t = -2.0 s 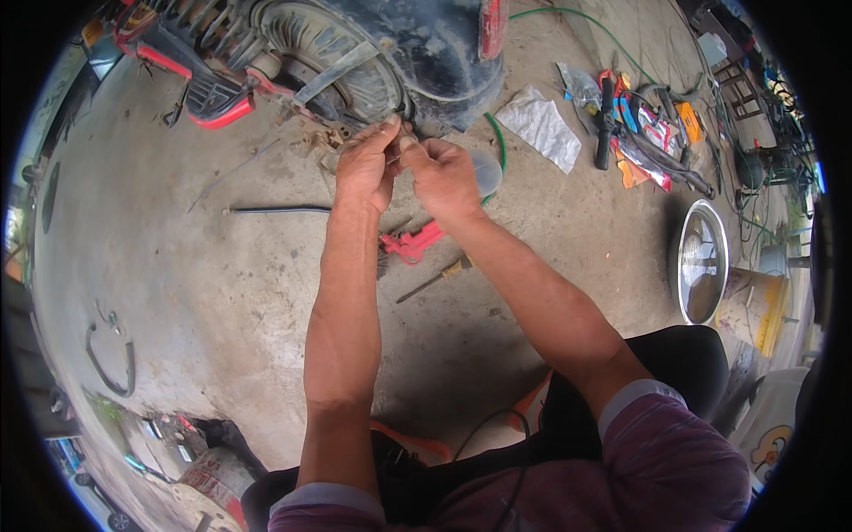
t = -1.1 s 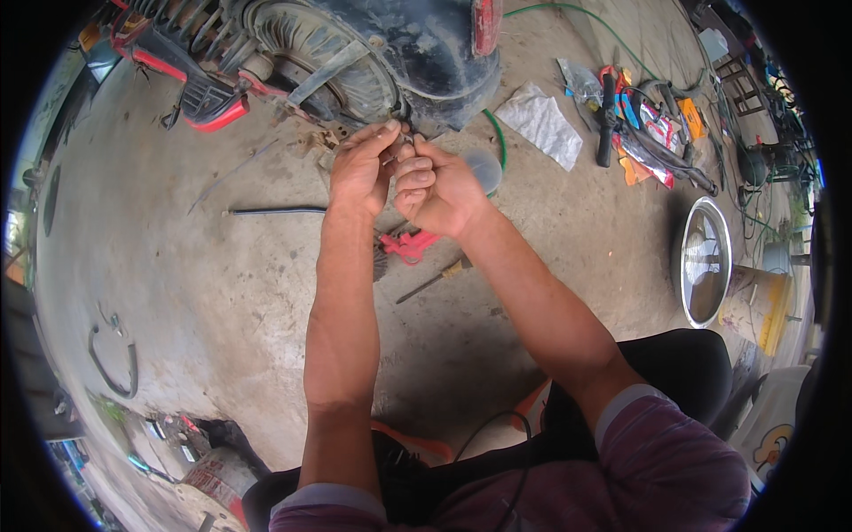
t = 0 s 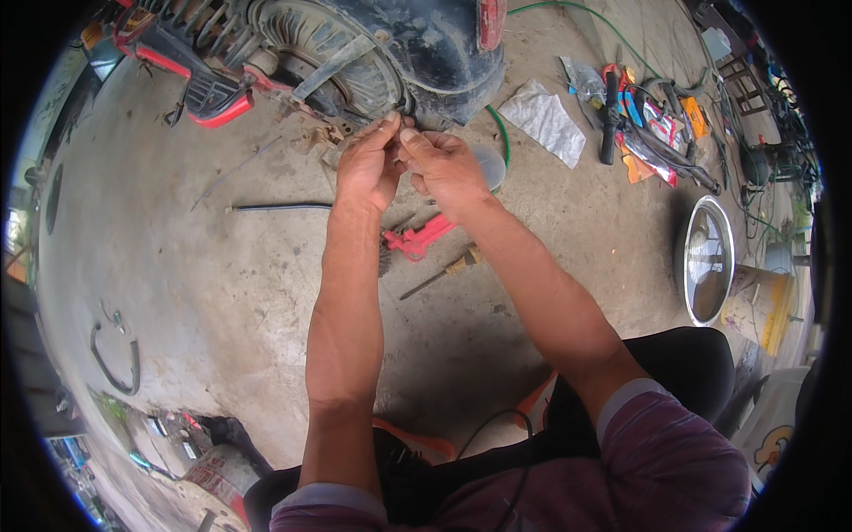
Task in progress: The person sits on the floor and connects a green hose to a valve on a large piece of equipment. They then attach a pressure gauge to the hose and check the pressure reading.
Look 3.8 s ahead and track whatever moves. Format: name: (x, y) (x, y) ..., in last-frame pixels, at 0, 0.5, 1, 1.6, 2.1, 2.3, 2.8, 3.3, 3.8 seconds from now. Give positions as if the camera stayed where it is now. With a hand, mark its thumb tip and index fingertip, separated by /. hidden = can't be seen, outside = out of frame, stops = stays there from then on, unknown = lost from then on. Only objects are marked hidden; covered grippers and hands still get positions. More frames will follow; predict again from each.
right hand: (406, 131)/(403, 159) (408, 136)/(403, 161) (405, 141)/(423, 156) (419, 132)/(413, 140) (406, 142)/(410, 160) (427, 137)/(408, 152) (413, 144)/(414, 160) (414, 134)/(403, 147) (427, 136)/(414, 149)

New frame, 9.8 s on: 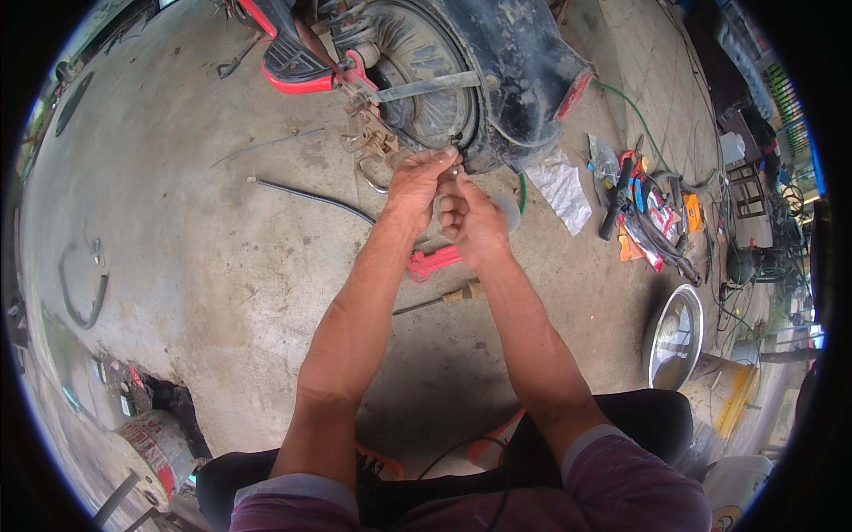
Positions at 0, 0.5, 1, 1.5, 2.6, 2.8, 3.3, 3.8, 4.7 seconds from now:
red tire inflator gun with pressure gauge: (429, 262) (429, 262) (429, 262) (429, 262) (429, 262) (429, 262) (429, 262) (414, 262) (413, 215)
green air hose: (522, 192) (522, 192) (522, 192) (522, 192) (522, 192) (522, 192) (522, 192) (522, 192) (530, 278)
left hand: (454, 149)/(454, 160) (451, 149)/(454, 161) (427, 141)/(450, 156) (445, 158)/(448, 161) (391, 206)/(380, 206) (403, 207)/(392, 208) (362, 203)/(360, 217) (342, 212)/(341, 225) (353, 175)/(344, 162)
right hand: (462, 177)/(448, 189) (459, 177)/(450, 187) (452, 183)/(455, 192) (441, 191)/(444, 200) (445, 273)/(449, 267) (508, 280)/(512, 274) (481, 281)/(482, 270) (438, 263)/(420, 245) (426, 231)/(430, 220)

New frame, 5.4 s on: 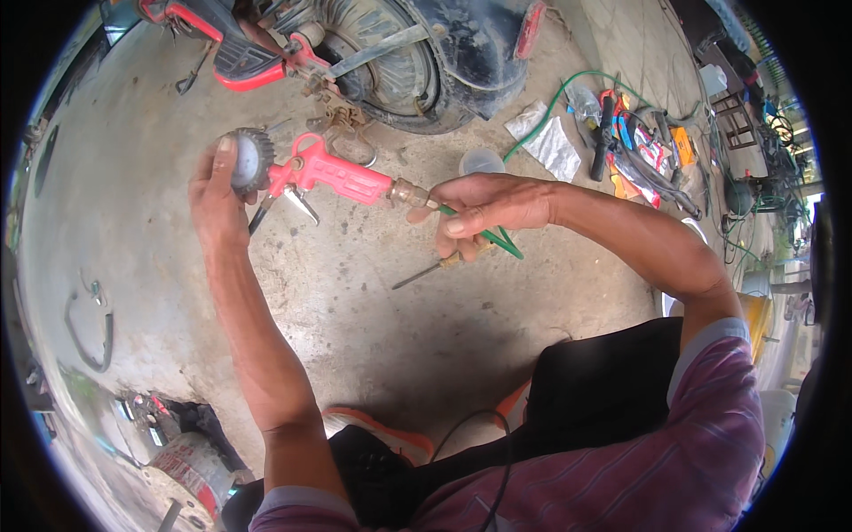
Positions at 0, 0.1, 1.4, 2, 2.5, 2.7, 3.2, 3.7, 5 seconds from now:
red tire inflator gun with pressure gauge: (324, 170) (306, 167) (366, 212) (384, 200) (400, 215) (384, 219) (387, 232) (403, 228) (370, 261)
green air hose: (499, 239) (488, 233) (544, 257) (517, 283) (521, 288) (532, 287) (531, 285) (550, 289) (581, 244)
left hand: (243, 137)/(252, 135) (213, 146)/(224, 145) (300, 166)/(301, 172) (306, 151)/(312, 158) (376, 188)/(357, 166) (452, 242)/(447, 220) (447, 244)/(441, 244) (440, 259)/(439, 257) (419, 286)/(412, 276)
right hand: (431, 220)/(409, 219) (460, 241)/(440, 231) (494, 154)/(496, 189) (465, 246)/(465, 259) (461, 231)/(470, 255) (465, 231)/(476, 255) (476, 260)/(492, 255) (462, 282)/(464, 306) (431, 291)/(441, 316)

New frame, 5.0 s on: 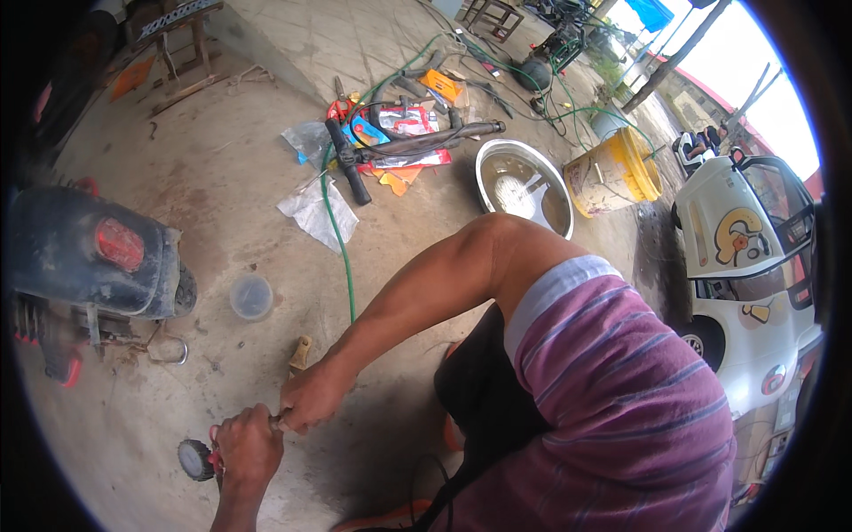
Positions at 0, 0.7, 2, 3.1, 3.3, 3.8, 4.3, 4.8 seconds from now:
red tire inflator gun with pressure gauge: (220, 450) (226, 450) (223, 446) (233, 454) (227, 450) (255, 426) (213, 440) (206, 442)
green air hose: (351, 306) (357, 359) (349, 348) (323, 311) (349, 349) (321, 313) (348, 344) (312, 344)
left hand: (279, 426)/(267, 425) (281, 416)/(266, 417) (276, 409)/(264, 410) (281, 410)/(271, 411) (276, 411)/(265, 413) (283, 418)/(273, 419) (255, 402)/(243, 405) (239, 382)/(227, 367)
right hand: (284, 429)/(312, 435) (281, 417)/(303, 426) (276, 413)/(305, 417) (286, 407)/(289, 393) (272, 414)/(300, 416) (287, 410)/(294, 391) (244, 363)/(272, 373) (220, 330)/(244, 355)

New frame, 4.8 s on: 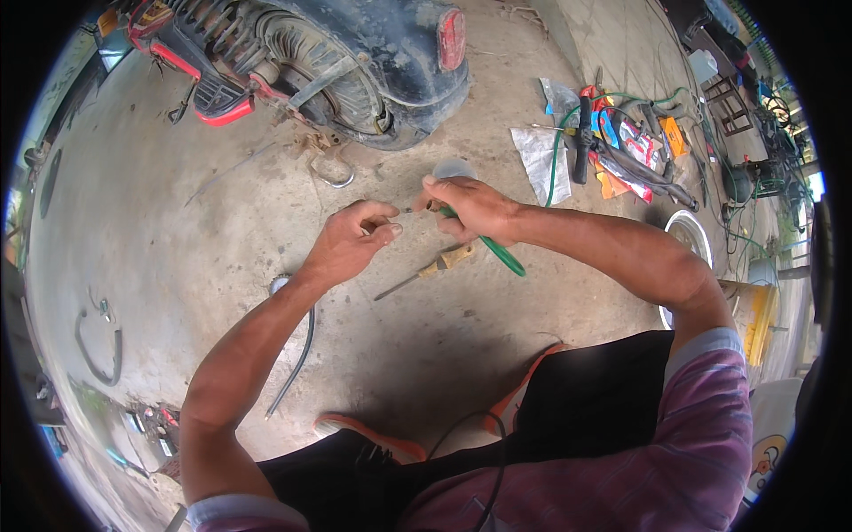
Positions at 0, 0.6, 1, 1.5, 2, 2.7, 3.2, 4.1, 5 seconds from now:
green air hose: (498, 250) (495, 241) (446, 189) (441, 185) (425, 181) (438, 177) (453, 198) (437, 232) (437, 226)
left hand: (396, 234)/(391, 215) (426, 188)/(423, 196) (372, 132)/(387, 140) (368, 143)/(384, 152) (360, 144)/(386, 159) (383, 159)/(389, 167) (381, 145)/(398, 146) (379, 135)/(386, 142) (377, 116)/(377, 129)
right hand: (429, 180)/(424, 216) (431, 174)/(429, 207) (428, 168)/(430, 196) (421, 177)/(429, 203) (414, 180)/(427, 200) (423, 178)/(439, 196) (421, 162)/(421, 187) (395, 154)/(386, 170) (392, 154)/(385, 169)

